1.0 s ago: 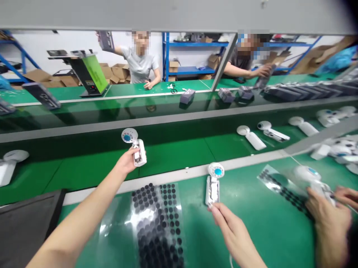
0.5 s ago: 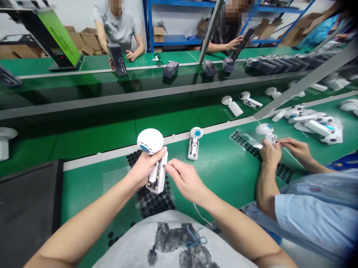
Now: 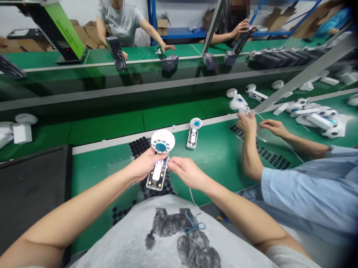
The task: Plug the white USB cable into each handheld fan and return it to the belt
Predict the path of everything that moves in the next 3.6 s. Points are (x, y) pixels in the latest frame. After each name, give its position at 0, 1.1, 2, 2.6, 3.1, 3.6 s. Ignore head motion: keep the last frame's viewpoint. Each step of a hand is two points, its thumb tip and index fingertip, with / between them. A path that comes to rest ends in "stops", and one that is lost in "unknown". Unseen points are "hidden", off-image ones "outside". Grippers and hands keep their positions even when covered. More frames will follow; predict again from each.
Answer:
white USB cable: (169, 163) (158, 167) (190, 145) (179, 151) (178, 149) (177, 147)
white handheld fan: (160, 159) (132, 154) (142, 157) (166, 162) (175, 161) (175, 155)
round black sticker: hidden (155, 171) (173, 160) (164, 168) (167, 165) (167, 161)
left hand: (171, 155)/(172, 149) (141, 149)/(139, 149) unknown
right hand: (168, 164)/(169, 174) (157, 170)/(156, 170) (173, 153)/(182, 160) (167, 162)/(166, 170) (168, 159)/(166, 168) (166, 156)/(167, 163)

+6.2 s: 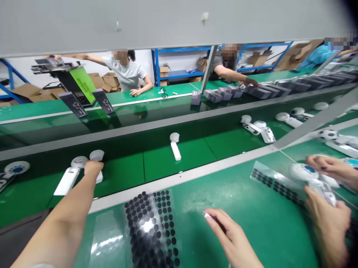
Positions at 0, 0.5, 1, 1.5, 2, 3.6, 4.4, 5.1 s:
white USB cable: (206, 216) (190, 238) outside outside outside (215, 215) (195, 248) outside
white handheld fan: hidden (157, 217) outside outside (192, 267) (208, 184) stops
white handheld fan: (71, 176) (71, 176) (71, 176) (71, 176) (71, 176) (108, 163) (179, 240) (187, 260)
right hand: (207, 218)/(202, 219) (193, 240)/(190, 247) outside outside outside (216, 215)/(217, 225) (196, 247)/(199, 260) outside

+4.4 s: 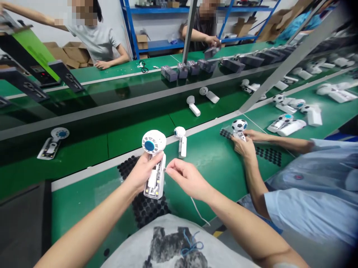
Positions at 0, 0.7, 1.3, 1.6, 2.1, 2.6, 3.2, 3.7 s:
white USB cable: (167, 170) (171, 178) (202, 165) (195, 165) (187, 152) (175, 157) (151, 166) (159, 180)
white handheld fan: (154, 164) (160, 173) (132, 156) (165, 148) (225, 134) stops
white handheld fan: (53, 143) (53, 143) (53, 143) (53, 143) (53, 143) (83, 128) (125, 156) (146, 179)
left hand: (165, 154)/(163, 150) (171, 163)/(168, 157) (145, 148)/(141, 147) (169, 142)/(167, 144) (165, 140)/(158, 136) (97, 130)/(89, 128) (139, 145)/(143, 152) (159, 166)/(158, 160)
right hand: (167, 169)/(169, 175) (171, 179)/(174, 186) (198, 165)/(201, 171) (195, 163)/(197, 170) (187, 151)/(187, 153) unknown

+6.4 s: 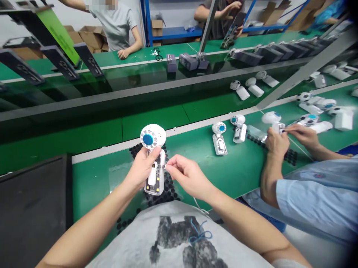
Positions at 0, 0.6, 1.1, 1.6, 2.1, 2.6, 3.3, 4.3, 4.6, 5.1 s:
white USB cable: (167, 167) (169, 177) (168, 177) (165, 171) (157, 174) (172, 152) (182, 163) (173, 162) (172, 161) (175, 188)
white handheld fan: (154, 159) (162, 178) (155, 175) (139, 161) (136, 160) (140, 155) hidden hidden hidden hidden
round black sticker: hidden hidden hidden hidden (154, 178) (165, 158) (161, 184) (158, 178) (156, 178) (151, 169)
left hand: (162, 146)/(160, 145) (167, 158)/(163, 152) (156, 156)/(155, 155) (144, 150)/(145, 153) (141, 150)/(142, 153) (141, 146)/(145, 147) (135, 144)/(164, 145) (131, 144)/(159, 140) (131, 146)/(157, 143) (130, 145)/(156, 140)
right hand: (167, 167)/(167, 171) (170, 179)/(172, 183) (173, 175)/(178, 181) (162, 172)/(160, 174) (155, 178)/(156, 178) (163, 156)/(168, 161) (161, 170)/(169, 186) (159, 169)/(165, 178) (157, 168)/(166, 177) (158, 183)/(146, 165)

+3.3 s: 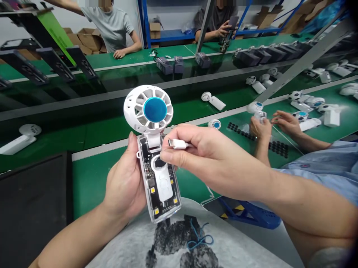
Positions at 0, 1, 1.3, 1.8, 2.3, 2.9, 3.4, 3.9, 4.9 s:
white USB cable: (178, 144) (171, 145) (169, 145) (172, 168) (170, 147) (189, 147) (182, 151) (185, 150) (195, 167)
white handheld fan: (155, 153) (152, 151) (152, 153) (148, 154) (149, 120) (159, 99) (188, 101) stops
white handheld fan: (21, 139) (21, 139) (21, 139) (21, 139) (21, 139) (21, 139) (21, 139) (68, 110) (176, 170)
round black sticker: (160, 162) (157, 159) (156, 160) (151, 157) (149, 134) hidden hidden hidden hidden
left hand: (136, 133)/(163, 134) (132, 134)/(158, 129) (132, 135)/(156, 132) (131, 135)/(155, 130) (144, 126)/(154, 129) (161, 105)/(159, 106) (115, 132)/(110, 129) (90, 121)/(79, 123) (182, 181)/(182, 164)
right hand: (160, 150)/(167, 163) (158, 151)/(164, 160) (156, 151)/(165, 160) (157, 164)/(146, 149) (160, 150)/(159, 132) (188, 145)/(185, 150) (181, 150)/(180, 152) (184, 150)/(183, 154) (194, 155)/(179, 143)

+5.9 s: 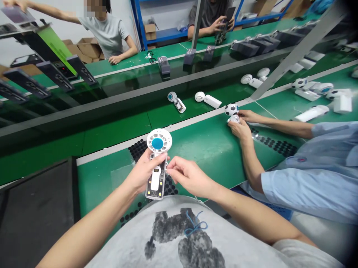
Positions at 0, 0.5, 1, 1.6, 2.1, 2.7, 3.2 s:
white USB cable: (168, 167) (168, 171) (170, 179) (161, 158) (159, 158) (164, 131) (157, 148)
white handheld fan: (157, 164) (157, 168) (133, 164) (129, 154) (129, 153) (123, 139) hidden
round black sticker: hidden hidden hidden hidden (153, 162) (156, 142) (145, 162)
left hand: (168, 153)/(164, 149) (168, 158)/(165, 154) (141, 158)/(139, 156) (138, 148)/(139, 151) (139, 149)/(138, 150) (135, 134)/(152, 140) (132, 134)/(151, 125)
right hand: (168, 171)/(170, 175) (167, 174)/(170, 178) (175, 176)/(178, 182) (158, 160)/(157, 160) (156, 162)/(156, 161) (156, 137)/(163, 143) (146, 155)/(152, 162)

